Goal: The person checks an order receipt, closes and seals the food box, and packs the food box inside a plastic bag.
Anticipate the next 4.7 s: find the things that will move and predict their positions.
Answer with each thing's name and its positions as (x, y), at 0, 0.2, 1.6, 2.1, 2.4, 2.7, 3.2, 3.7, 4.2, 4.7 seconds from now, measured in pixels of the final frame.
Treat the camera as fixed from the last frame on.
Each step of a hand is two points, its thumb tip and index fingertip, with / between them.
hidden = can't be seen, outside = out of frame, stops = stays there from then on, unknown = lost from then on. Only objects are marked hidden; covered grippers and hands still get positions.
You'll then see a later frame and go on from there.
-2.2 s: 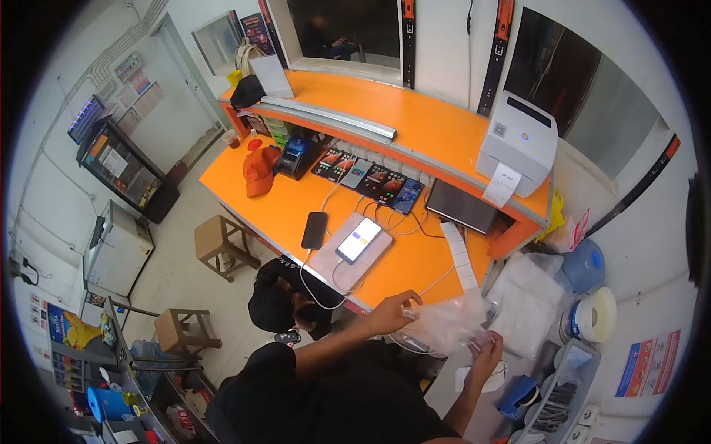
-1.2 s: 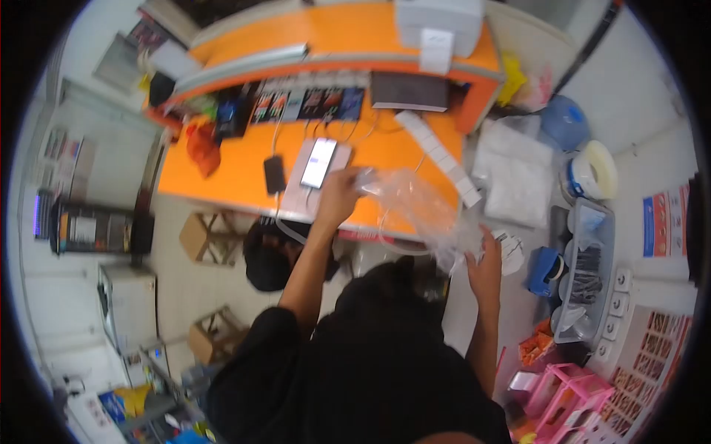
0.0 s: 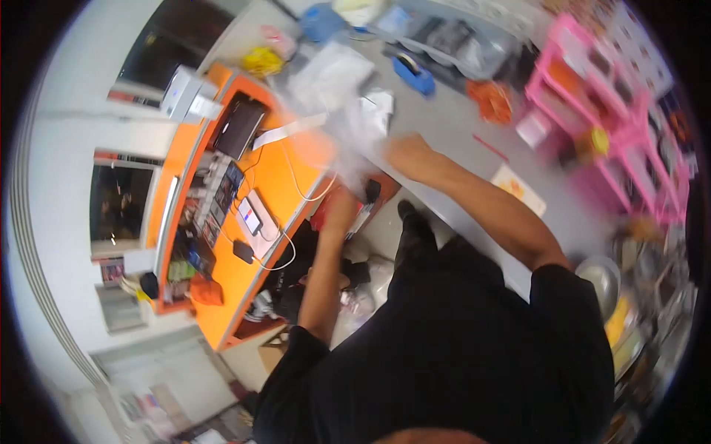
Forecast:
clear plastic bag: (339, 139) (416, 232) (414, 224) (385, 219) (318, 188) (302, 178) (251, 176) (273, 163) stops
white paper order receipt: hidden hidden hidden hidden hidden hidden (112, 209) (112, 209) (112, 209) (147, 204)
left hand: (355, 227)/(356, 221) (416, 236)/(413, 230) (395, 252)/(397, 256) (352, 243)/(370, 245) (287, 203)/(280, 198) (271, 165)/(275, 155) (262, 189)/(269, 188) (274, 192)/(265, 192) stops
right hand: (405, 165)/(406, 162) (448, 198)/(448, 195) (452, 216)/(448, 216) (421, 154)/(413, 158) (356, 149)/(352, 142) (321, 176)/(311, 169) (228, 189)/(230, 189) (152, 177)/(160, 178) (148, 201)/(154, 200) (169, 191)/(160, 186)

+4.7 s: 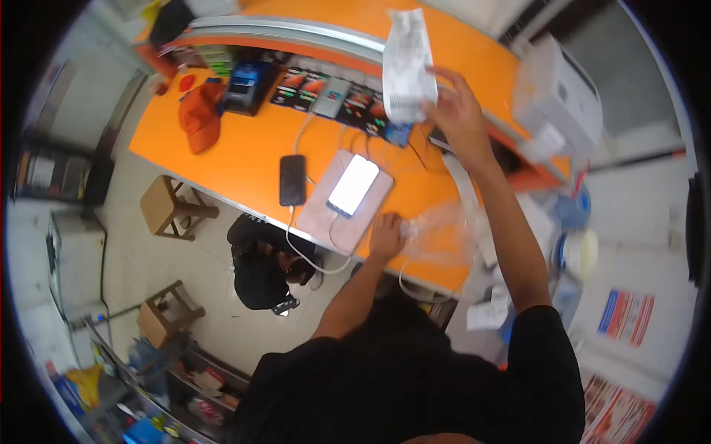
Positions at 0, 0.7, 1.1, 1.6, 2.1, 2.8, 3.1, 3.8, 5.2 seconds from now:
clear plastic bag: (442, 233) (533, 353) (505, 421) (458, 434) (456, 426) (452, 426) (472, 439) outside outside
white and orange food box: (438, 419) (438, 419) (438, 419) outside (453, 411) (449, 416) (468, 436) outside outside
white paper order receipt: (408, 67) (460, 365) (473, 368) (473, 368) (473, 368) (473, 368) (473, 368) (473, 368) (487, 433)
left hand: (404, 235)/(401, 220) (515, 327)/(517, 325) (511, 394)/(509, 393) (468, 409)/(464, 411) (461, 401)/(458, 400) (492, 433)/(497, 429) (534, 365)/(535, 359) (544, 420)/(541, 414) (475, 438)/(498, 430)
right hand: (423, 106)/(427, 67) (456, 376)/(454, 372) (428, 423)/(461, 418) outside (438, 418)/(462, 417) (435, 425)/(452, 416) outside/(463, 441) outside (483, 441)/(480, 437)

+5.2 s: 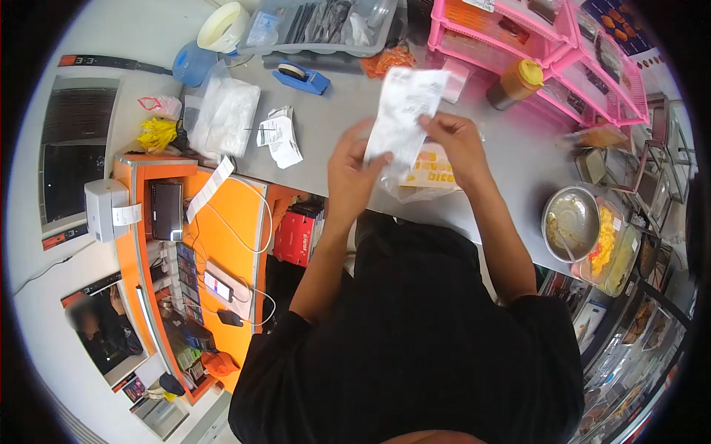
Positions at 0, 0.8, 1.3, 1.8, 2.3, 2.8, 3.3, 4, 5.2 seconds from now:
clear plastic bag: (424, 178) (424, 178) (424, 178) (424, 178) (424, 178) (424, 178) (424, 178) (430, 168) (439, 167)
white paper order receipt: (404, 117) (406, 137) (408, 131) (423, 142) (424, 155) (413, 148) (415, 142) (446, 146) hidden
left hand: (391, 161)/(362, 117) (415, 166)/(411, 155) (405, 158)/(397, 142) (417, 179)/(422, 165) (408, 180)/(425, 168) (374, 159)/(400, 146) (412, 175)/(409, 157) (392, 151)/(376, 138) (420, 150)/(427, 143)
right hand: (421, 124)/(416, 128) (438, 159)/(429, 149) (449, 146)/(431, 126) (425, 140)/(433, 115) (425, 145)/(423, 141) (436, 156)/(428, 143) (428, 167)/(426, 157) (448, 155)/(448, 147) (489, 207)/(490, 205)

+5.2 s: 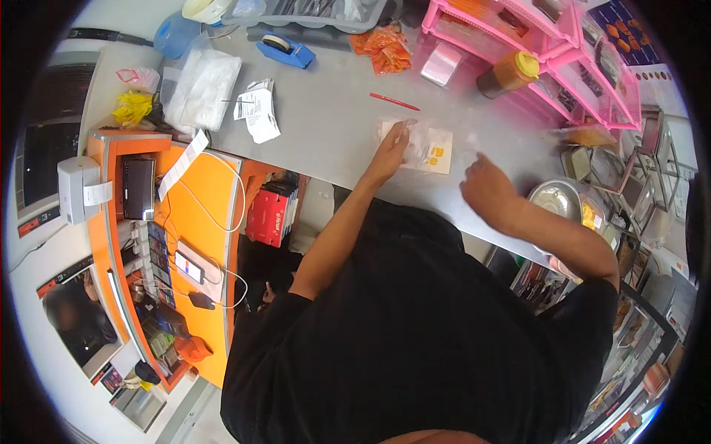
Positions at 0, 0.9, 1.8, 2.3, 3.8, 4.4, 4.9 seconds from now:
clear plastic bag: (428, 147) (414, 154) (405, 150) (413, 147) (358, 159) (358, 157) (308, 166)
white and orange food box: (424, 149) (414, 150) (406, 147) (400, 154) (395, 159) (391, 151) (361, 165)
left hand: (406, 129)/(413, 123) (370, 131)/(390, 133) (427, 156)/(420, 132) (437, 163)/(430, 136) (379, 141)/(387, 137) (376, 128)/(368, 137) (314, 106)/(318, 123)
right hand: (475, 192)/(476, 190) (446, 153)/(438, 146) (436, 106)/(437, 103) (467, 121)/(451, 106) (426, 145)/(400, 136) (417, 130)/(387, 131) (398, 170)/(401, 134)

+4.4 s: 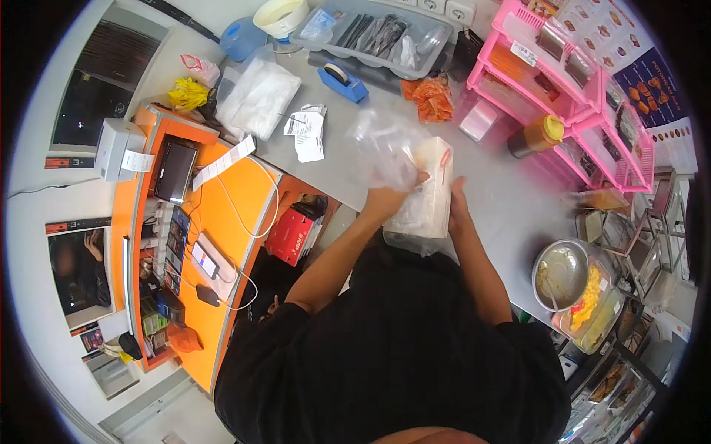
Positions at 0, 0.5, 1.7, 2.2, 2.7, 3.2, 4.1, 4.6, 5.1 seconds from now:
clear plastic bag: (405, 183) (379, 175) (406, 165) (370, 153) (372, 148) (370, 143) (380, 156) stops
white and orange food box: (424, 191) (397, 198) (387, 164) stops
thin bag tie: hidden hidden hidden hidden hidden hidden (324, 6) (387, 145) (394, 160)
left hand: (417, 167)/(408, 174) (368, 137)/(368, 153) (398, 164)/(399, 150) (366, 154)/(373, 147) (365, 154)/(374, 144) (364, 148)/(371, 142) (370, 159)/(379, 151) (367, 154)/(378, 138) (370, 161)/(377, 146)
right hand: (449, 177)/(422, 174) (428, 208)/(435, 178) (401, 187)/(413, 184) (416, 82)/(425, 87) (326, 37)/(325, 34) (306, 41)/(305, 42) (323, 1)/(321, 2) (385, 146)/(385, 145) (396, 162)/(395, 157)

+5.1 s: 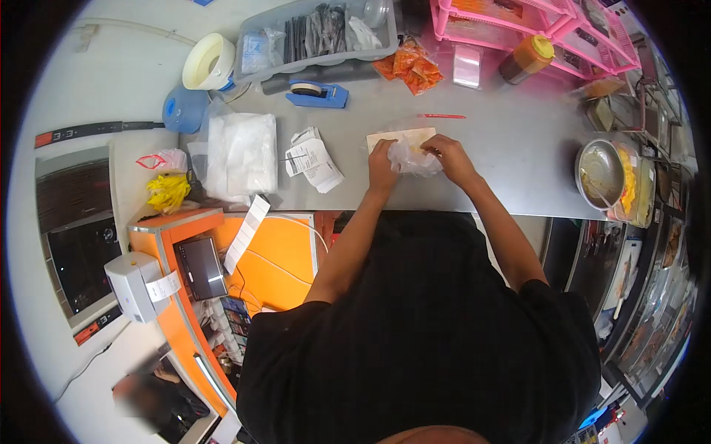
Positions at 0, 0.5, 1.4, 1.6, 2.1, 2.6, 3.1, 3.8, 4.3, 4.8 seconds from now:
clear plastic bag: (409, 155) (408, 163) (414, 164) (417, 165) (423, 163) (407, 142) (401, 148) (400, 147) (399, 147) (400, 153)
thin bag tie: (424, 150) (421, 144) (410, 147) (410, 148) (411, 145) (401, 159) (398, 161) (398, 160) (399, 159) (415, 159)
right hand: (428, 151)/(424, 147) (426, 146)/(425, 142) (417, 151)/(417, 147) (416, 151)/(417, 149) (415, 156)/(412, 152) (406, 175)/(406, 163) (403, 161)/(399, 165) (403, 161)/(398, 165) (405, 157)/(402, 165) (409, 158)/(409, 155)

